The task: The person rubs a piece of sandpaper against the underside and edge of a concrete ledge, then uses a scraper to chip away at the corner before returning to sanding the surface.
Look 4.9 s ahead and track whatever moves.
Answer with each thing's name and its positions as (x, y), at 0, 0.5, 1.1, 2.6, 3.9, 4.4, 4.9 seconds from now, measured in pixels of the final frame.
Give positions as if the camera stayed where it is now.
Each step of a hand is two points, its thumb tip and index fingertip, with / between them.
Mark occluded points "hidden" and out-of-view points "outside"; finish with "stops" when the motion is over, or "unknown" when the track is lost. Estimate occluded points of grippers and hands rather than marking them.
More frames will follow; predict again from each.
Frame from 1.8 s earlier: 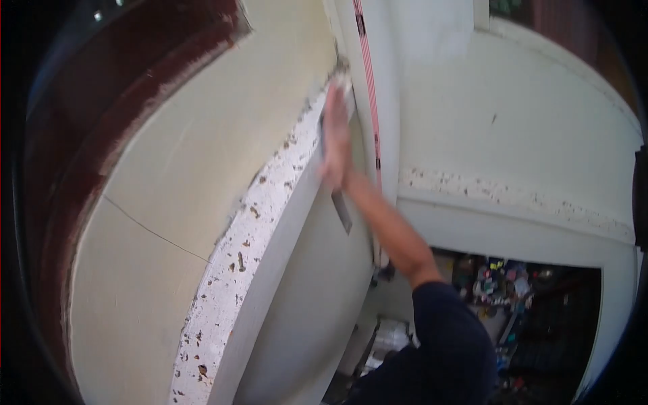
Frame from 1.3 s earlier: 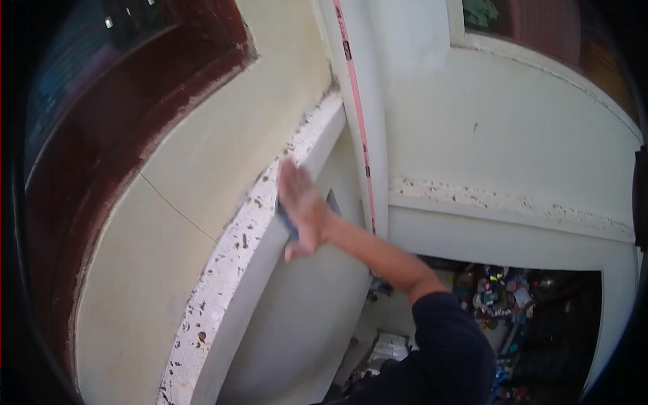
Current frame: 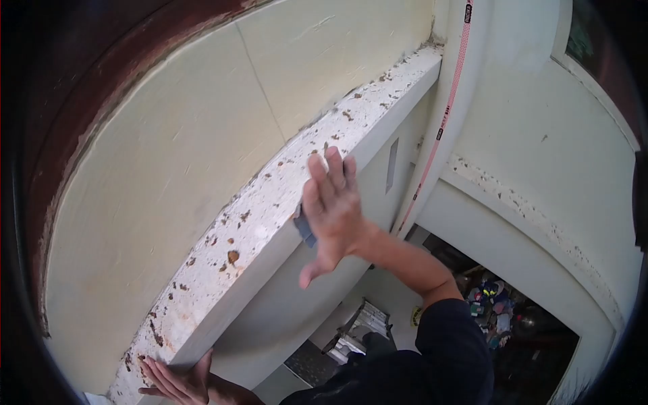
dark gray sandpaper: (306, 223) (320, 190) (357, 173) (341, 195) hidden (413, 98) hidden
left hand: (204, 348)/(151, 363) (204, 349)/(153, 348) (217, 355)/(165, 356) (206, 344)/(161, 358) unknown
right hand: (293, 284)/(303, 174) (265, 275)/(274, 176) (337, 213)/(370, 115) (320, 246)/(359, 137) unknown

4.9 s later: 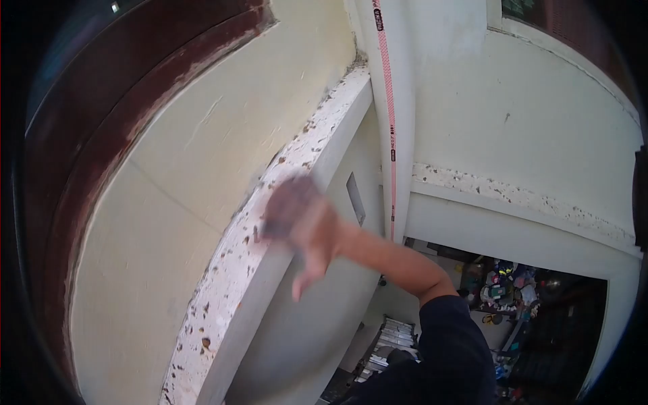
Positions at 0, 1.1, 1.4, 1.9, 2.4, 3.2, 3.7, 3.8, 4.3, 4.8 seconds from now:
dark gray sandpaper: hidden (217, 401) (221, 393) (224, 381) (221, 333) (220, 332) (215, 332) (208, 351) (253, 257) (253, 262)

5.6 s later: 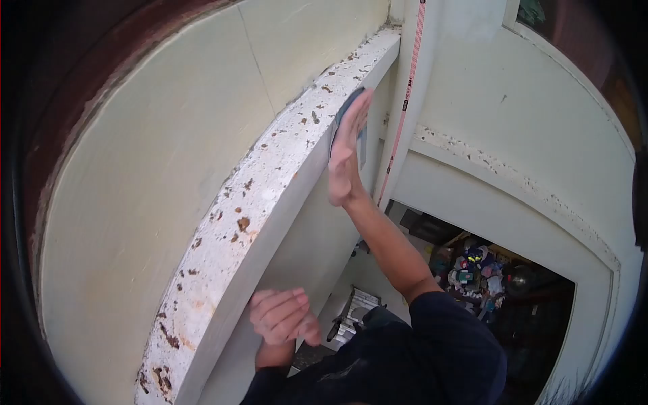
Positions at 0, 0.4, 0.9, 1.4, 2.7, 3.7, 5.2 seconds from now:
dark gray sandpaper: (344, 111) (381, 53) (386, 54) (398, 32) (362, 70) (377, 62) (369, 78)
left hand: (312, 331)/(302, 308) (324, 244)/(316, 245) (318, 258)/(306, 241) (326, 273)/(307, 242) (344, 293)/(308, 253) (347, 284)/(311, 248) (360, 272)/(318, 232)
right hand: (343, 131)/(372, 87) (378, 70)/(395, 47) (388, 63)/(405, 41) (398, 53)/(408, 30) (354, 115)/(374, 60) (371, 71)/(390, 63) (353, 107)/(386, 61)

